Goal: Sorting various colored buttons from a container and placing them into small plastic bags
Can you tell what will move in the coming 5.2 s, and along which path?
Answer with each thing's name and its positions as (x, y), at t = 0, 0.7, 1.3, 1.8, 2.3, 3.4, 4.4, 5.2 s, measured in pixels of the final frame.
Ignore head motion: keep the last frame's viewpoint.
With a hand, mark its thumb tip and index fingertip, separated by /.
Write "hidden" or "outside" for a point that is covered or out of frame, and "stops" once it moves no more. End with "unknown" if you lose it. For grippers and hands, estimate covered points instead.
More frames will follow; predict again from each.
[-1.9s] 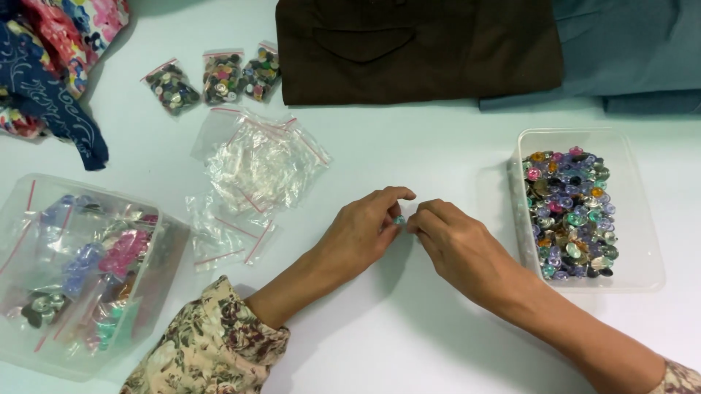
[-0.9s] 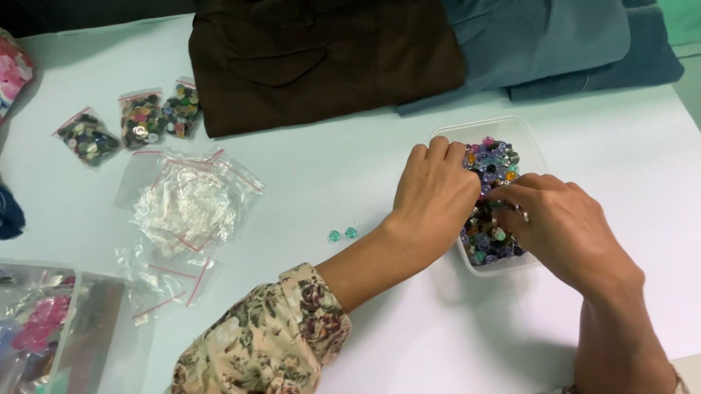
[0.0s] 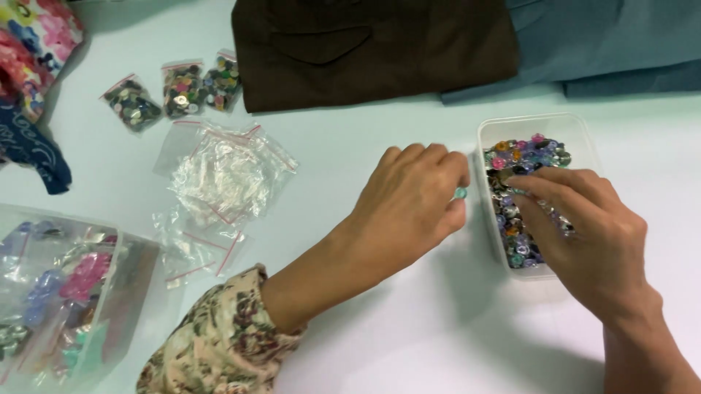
teal button: (460, 193) (366, 248) stops
teal button: hidden hidden hidden hidden (549, 198) (390, 274) hidden hidden
left hand: (458, 199)/(456, 190) (365, 246)/(348, 249) (382, 237)/(382, 233) (499, 264)/(511, 263) (488, 262)/(503, 264) (373, 282)/(359, 276) (468, 260)/(466, 251) (495, 240)/(505, 252)
right hand: (519, 196)/(514, 182) (384, 250)/(382, 245) (432, 249)/(426, 233) (575, 203)/(574, 194) (554, 205)/(560, 188) (394, 277)/(393, 264) (539, 233)/(542, 215) (587, 244)/(560, 249)

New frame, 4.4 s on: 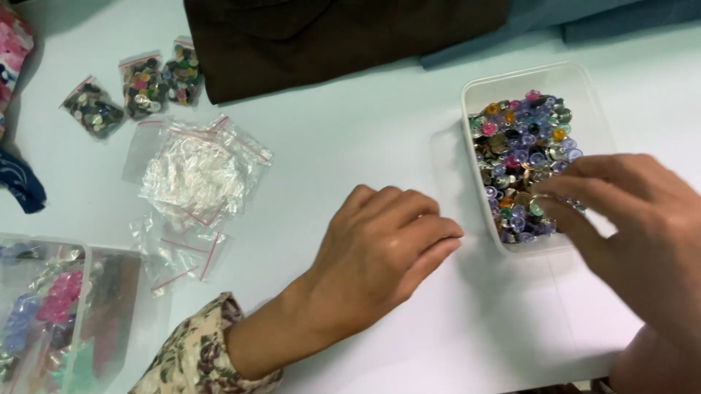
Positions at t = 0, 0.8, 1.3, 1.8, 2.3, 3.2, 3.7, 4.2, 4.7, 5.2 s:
teal button: hidden hidden hidden (477, 224) (358, 299) hidden hidden hidden hidden hidden
teal button: hidden hidden hidden (557, 172) (386, 290) hidden hidden hidden hidden hidden
left hand: (457, 243)/(455, 234) (494, 214)/(506, 225) (488, 206)/(502, 222) (469, 229)/(459, 224) (358, 303)/(349, 298) (438, 215)/(438, 196) (482, 137)/(480, 128) (477, 129)/(480, 105) (462, 117)/(468, 109) (474, 122)/(473, 117)
right hand: (540, 203)/(542, 183) (598, 209)/(569, 216) (578, 210)/(570, 211) (568, 169)/(576, 163) (393, 287)/(387, 282) (510, 174)/(507, 170) (572, 122)/(553, 113) (560, 131)/(549, 103) (556, 134)/(540, 119) (595, 119)/(590, 121)

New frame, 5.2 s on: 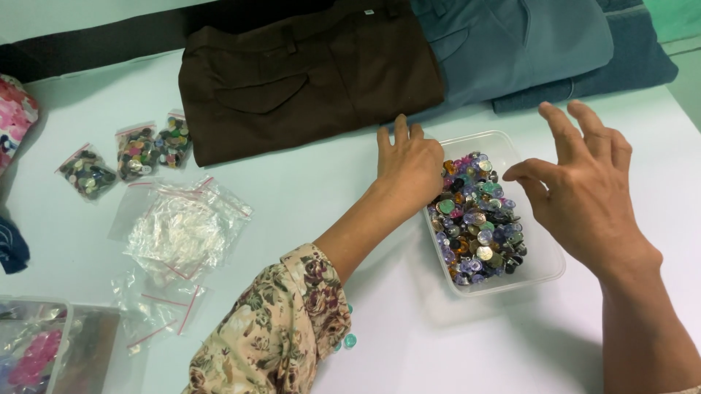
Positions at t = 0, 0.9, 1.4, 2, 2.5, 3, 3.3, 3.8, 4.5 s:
teal button: hidden (419, 194) (321, 228) hidden hidden (313, 237) stops
teal button: hidden (466, 188) (370, 253) (324, 227) (327, 228) stops
small clear zip bag: hidden hidden hidden hidden (211, 212) (223, 220) (268, 238) (289, 255) (253, 231)
left hand: (426, 178)/(425, 174) (417, 199)/(412, 196) (317, 232)/(319, 226) (318, 235)/(313, 224) (200, 216)/(201, 213) (213, 224)/(222, 212) (273, 237)/(272, 242) (300, 254)/(295, 249) (262, 263)/(265, 209)
right hand: (516, 178)/(512, 179) (477, 193)/(472, 181) (371, 268)/(366, 251) (324, 234)/(323, 222) (229, 208)/(241, 185) (243, 209)/(242, 199) (303, 229)/(296, 214) (296, 265)/(288, 259) (334, 230)/(334, 206)

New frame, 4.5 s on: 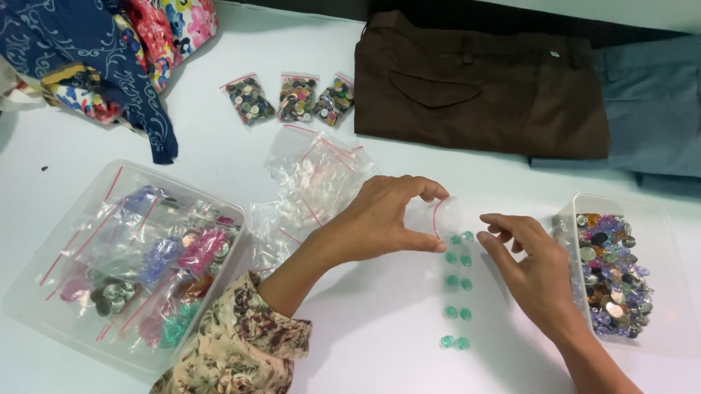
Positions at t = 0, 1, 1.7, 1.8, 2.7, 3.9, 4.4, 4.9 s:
teal button: (466, 260) (466, 260) (466, 260) (466, 260) (469, 239) hidden hidden hidden
teal button: (466, 285) (466, 285) (466, 285) (466, 285) (466, 285) hidden (458, 251) hidden
small clear zip bag: (435, 217) (437, 227) (438, 227) (437, 226) (438, 235) (436, 239) (435, 246) (433, 239)
left hand: (443, 249)/(447, 201) (439, 258)/(445, 208) (446, 259)/(447, 211) (444, 257)/(445, 208) (444, 268)/(448, 219) (442, 266)/(441, 224) (442, 274)/(443, 234) (440, 264)/(439, 225)
right hand: (483, 241)/(486, 219) (460, 238)/(463, 222) (479, 246)/(476, 232) (476, 257)/(476, 245) (470, 250)/(471, 236) (448, 285)/(442, 277) (470, 263)/(468, 240) (455, 323)/(444, 312)

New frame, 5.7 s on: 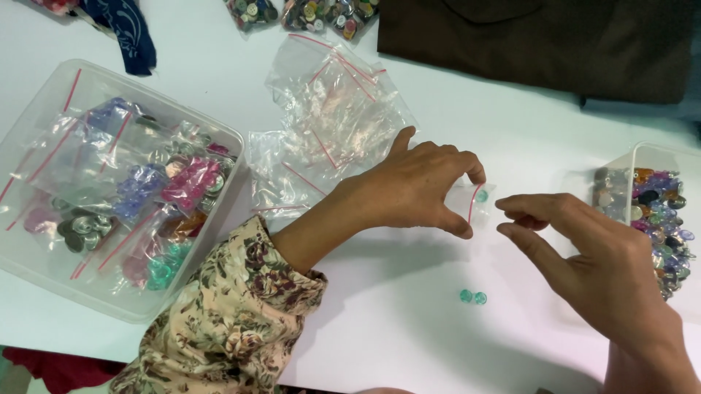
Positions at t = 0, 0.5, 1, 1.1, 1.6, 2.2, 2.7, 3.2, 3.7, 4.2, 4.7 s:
teal button: (466, 295) (466, 295) (484, 268) (517, 238) hidden hidden hidden hidden hidden hidden hidden
teal button: (480, 298) (480, 298) (489, 269) (523, 240) hidden hidden hidden hidden hidden hidden hidden
small clear zip bag: (469, 204) (470, 201) (472, 207) (473, 210) (481, 187) (503, 177) (509, 171) (514, 183) (501, 202) (510, 201) (509, 175)
left hand: (470, 238)/(476, 188) (473, 232)/(476, 184) (474, 241)/(482, 191) (476, 244)/(485, 193) (490, 190)/(517, 173) (490, 200)/(487, 185) (487, 183)/(484, 181) (493, 202)/(489, 191) (493, 224)/(491, 221) (491, 212)/(491, 214) (494, 187)/(488, 197)
right hand: (507, 234)/(507, 207) (488, 314)/(475, 273) (482, 289)/(481, 263) (513, 250)/(520, 231) (526, 198)/(529, 167) (508, 195)/(504, 196) (509, 198)/(508, 199) (500, 203)/(502, 198) (516, 194)/(521, 188) (505, 201)/(505, 185) (513, 190)/(519, 191)

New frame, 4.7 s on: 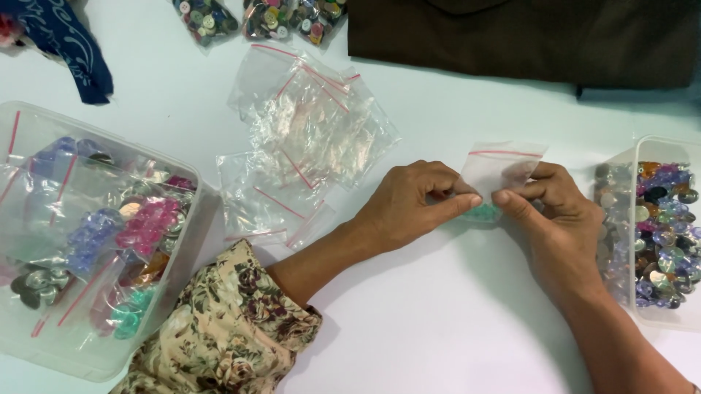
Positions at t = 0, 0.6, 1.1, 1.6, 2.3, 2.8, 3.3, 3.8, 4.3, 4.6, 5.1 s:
small clear zip bag: (493, 183) (488, 186) (486, 207) (476, 214) (469, 226) (468, 231) (466, 228) (453, 218) (77, 277) (61, 180) (37, 211)
left hand: (475, 200)/(471, 209) (463, 196)/(471, 200) (465, 213)/(458, 211) (470, 209)/(462, 207) (470, 205)/(470, 202) (469, 208)/(465, 206) (467, 201)/(465, 199) (456, 219)/(458, 210) outside outside (10, 169)/outside
right hand: (500, 198)/(506, 198) (508, 197)/(510, 188) (497, 204)/(495, 193) (497, 206)/(498, 193) (486, 209)/(487, 196) (486, 207)/(489, 198) (495, 210)/(496, 194) (457, 237)/(456, 229) (163, 262)/(167, 245) (38, 192)/(26, 159) (73, 185)/(70, 163)

